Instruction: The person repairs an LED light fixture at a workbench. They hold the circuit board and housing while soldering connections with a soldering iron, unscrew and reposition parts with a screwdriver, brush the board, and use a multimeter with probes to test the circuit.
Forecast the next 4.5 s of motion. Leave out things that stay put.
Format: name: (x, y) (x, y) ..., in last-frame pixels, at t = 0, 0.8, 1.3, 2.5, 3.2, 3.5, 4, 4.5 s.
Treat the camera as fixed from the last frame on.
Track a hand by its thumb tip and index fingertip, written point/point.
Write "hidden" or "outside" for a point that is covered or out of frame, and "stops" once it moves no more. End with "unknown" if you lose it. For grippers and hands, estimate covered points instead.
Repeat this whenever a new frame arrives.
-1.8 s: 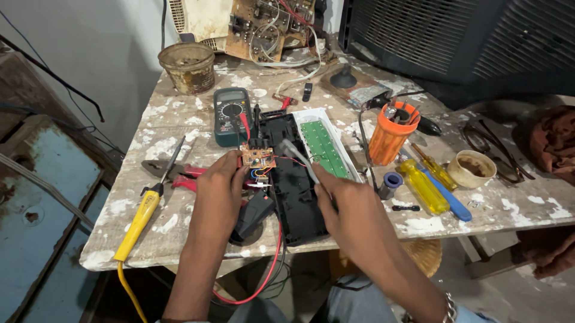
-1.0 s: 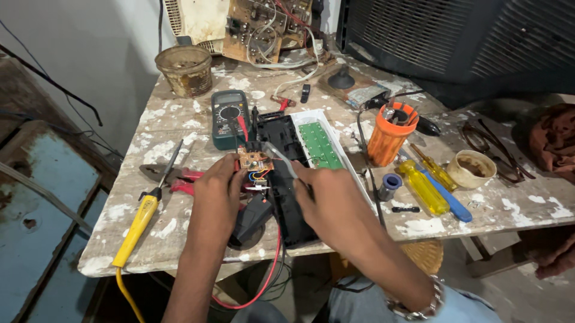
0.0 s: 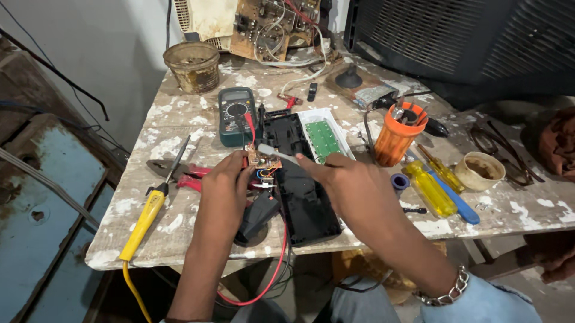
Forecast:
grey toothbrush: (286, 157) (283, 156) (322, 140) (344, 126) (348, 123) stops
left hand: (249, 167)/(246, 154) (248, 168)/(245, 158) (249, 169)/(245, 151) (271, 162)/(264, 146) (269, 171)/(260, 151) (267, 175)/(255, 152) (265, 179)/(250, 158) (261, 183)/(249, 165)
right hand: (323, 181)/(300, 158) (334, 171)/(301, 156) (347, 163)/(336, 139) (354, 149)/(349, 118) (364, 160)/(359, 156) (367, 155)/(362, 151) (313, 148)/(307, 142) (291, 112)/(292, 112)

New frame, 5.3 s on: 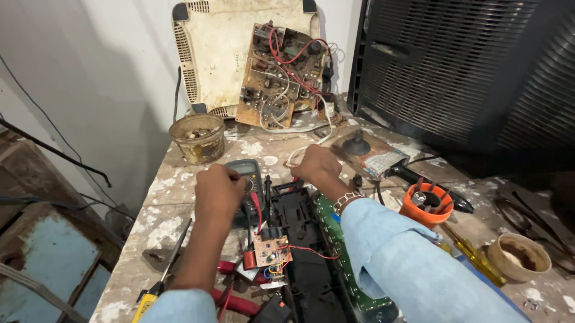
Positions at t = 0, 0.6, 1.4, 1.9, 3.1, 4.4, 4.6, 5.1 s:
digital multimeter: (247, 188) (248, 189) (248, 190) (247, 191) (238, 173) (236, 168) stops
red multimeter probe: (296, 179) (285, 156) (268, 158) (268, 160) (266, 152) (266, 144) stops
black multimeter probe: (268, 190) (268, 190) hidden hidden hidden (266, 156) stops
left hand: (245, 179)/(237, 177) (246, 180)/(227, 175) (251, 179)/(226, 178) (250, 176)/(225, 178) (244, 171)/(224, 175) (243, 166)/(227, 178) stops
right hand: (293, 173)/(312, 166) (286, 143)/(288, 149) (268, 176)/(278, 167) (261, 177)/(280, 172) (253, 165)/(258, 172) (241, 158)/(240, 150) (243, 158)/(243, 154) (245, 158)/(249, 155)

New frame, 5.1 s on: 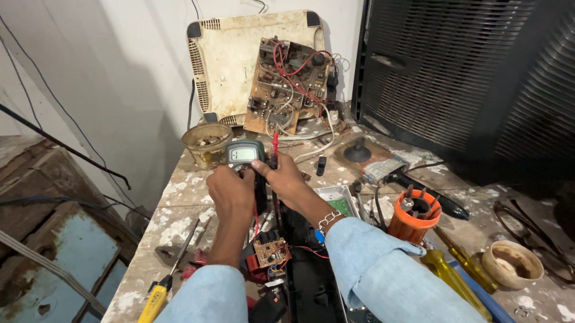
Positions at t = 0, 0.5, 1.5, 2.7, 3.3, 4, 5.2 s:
digital multimeter: (246, 170) (250, 173) (242, 182) (248, 183) (248, 185) (240, 189) (228, 165)
red multimeter probe: (275, 148) (280, 149) (314, 83) (294, 114) (250, 159) (250, 162) (267, 133)
black multimeter probe: (273, 161) (277, 160) (299, 105) (289, 133) (257, 163) (256, 165) (275, 142)
left hand: (251, 168)/(238, 181) (258, 181)/(226, 170) (248, 185)/(228, 194) (238, 171)/(231, 169) (245, 177)/(232, 173) (239, 187)/(236, 185) (225, 163)/(219, 145)
right hand: (252, 163)/(257, 160) (258, 161)/(259, 163) (292, 84)/(284, 89) (275, 121)/(269, 128) (242, 173)/(254, 171) (245, 173)/(255, 169) (252, 159)/(250, 145)

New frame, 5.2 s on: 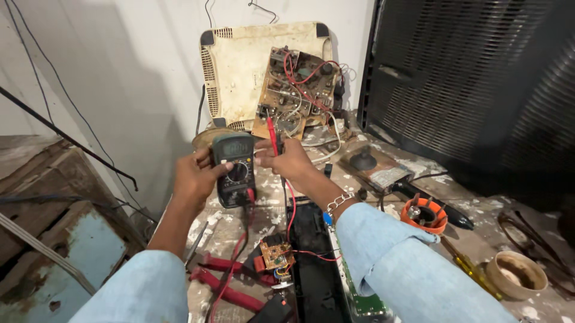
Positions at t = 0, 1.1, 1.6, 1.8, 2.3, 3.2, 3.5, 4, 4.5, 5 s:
small brown circuit board: (277, 256) (277, 256) (277, 256) (277, 256) (283, 255) (282, 247) (281, 241) (278, 247) (279, 243) (283, 231)
digital multimeter: (235, 169) (220, 162) stops
red multimeter probe: (273, 139) (255, 148) (268, 135) (277, 128) (288, 122) (246, 124) (240, 123) (261, 128) (258, 134) (273, 129)
black multimeter probe: (280, 148) (261, 159) (278, 143) (286, 136) (297, 134) (255, 137) (250, 136) (271, 138) (269, 144) (282, 141)
left hand: (231, 167)/(226, 149) (216, 158)/(207, 151) (221, 161)/(204, 154) (215, 153)/(198, 136) (278, 252)/(266, 217) (285, 245)/(284, 218) (288, 239)/(280, 210) (266, 234)/(268, 218) (260, 258)/(271, 208) (271, 242)/(271, 208)
right hand: (257, 164)/(256, 150) (250, 171)/(247, 164) (265, 148)/(259, 153) (271, 142)/(265, 148) (278, 132)/(269, 137) (232, 138)/(229, 154) (227, 139)/(227, 155) (251, 145)/(254, 154) (250, 151)/(257, 160) (262, 142)/(263, 153)

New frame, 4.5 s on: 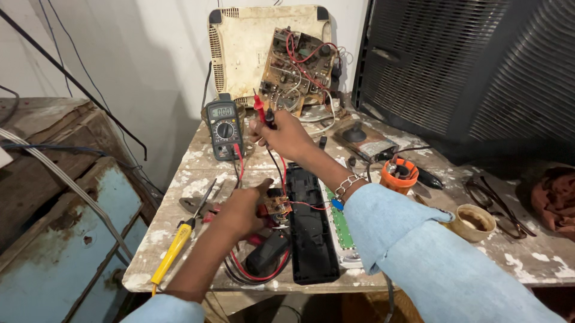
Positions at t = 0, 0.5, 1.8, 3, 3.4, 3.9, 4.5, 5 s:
red multimeter probe: (260, 109) (274, 106) (275, 138) (264, 171) (259, 185) (265, 200) (271, 204) (265, 173)
black multimeter probe: (270, 119) (281, 117) (263, 159) (287, 195) (301, 202) (316, 206) (288, 196) (269, 167)
left hand: (259, 222)/(269, 179) (269, 207)/(270, 178) (269, 213)/(275, 190) (247, 198)/(246, 187) (241, 204)/(240, 193) (247, 222)/(251, 206) (255, 219)/(262, 189) (242, 192)/(241, 176)
right hand: (252, 125)/(258, 134) (263, 118)/(263, 129) (251, 146)/(254, 156) (271, 192)/(265, 198) (301, 188)/(284, 196) (315, 201)/(314, 196) (290, 202)/(287, 190) (269, 280)/(261, 243)

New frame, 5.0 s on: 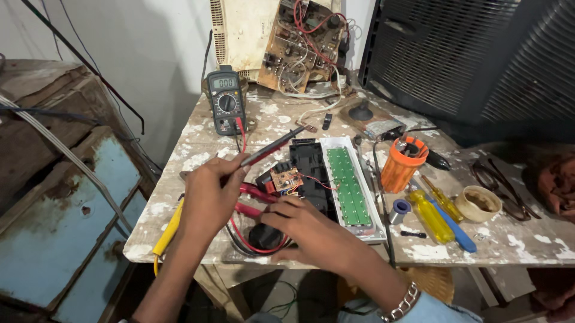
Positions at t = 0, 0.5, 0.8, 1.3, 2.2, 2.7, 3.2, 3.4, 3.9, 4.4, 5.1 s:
small brown circuit board: (287, 180) (287, 180) (289, 168) (292, 169) (294, 172) (296, 177) stops
red multimeter probe: (268, 152) (261, 119) (270, 99) (260, 75) (203, 42) (246, 144) (267, 171) (277, 173) (297, 172) (313, 182) (283, 166)
black multimeter probe: (272, 145) (263, 122) (272, 103) (272, 77) (208, 35) (259, 164) (270, 187) (280, 190) (290, 197) (317, 180) (333, 170)
black rectangular battery: (266, 233) (276, 206) (285, 190) (291, 189) (292, 195) (296, 211) (292, 215) (296, 214) stops
left hand: (244, 170)/(244, 154) (239, 150)/(236, 137) (245, 135)/(246, 120) (236, 121)/(239, 105) (189, 88)/(204, 93) (209, 188)/(223, 162) (255, 212)/(248, 188) (268, 215)/(264, 191) (296, 220)/(288, 199) (297, 186)/(319, 161) (277, 169)/(274, 165)
right hand: (270, 258)/(263, 221) (279, 220)/(272, 191) (292, 202)/(284, 172) (300, 201)/(294, 173) (299, 206)/(293, 183) (307, 222)/(296, 201) (300, 228)/(299, 210) (302, 218)/(305, 189) (309, 195)/(298, 171) (320, 178)/(314, 162) (342, 166)/(332, 168)

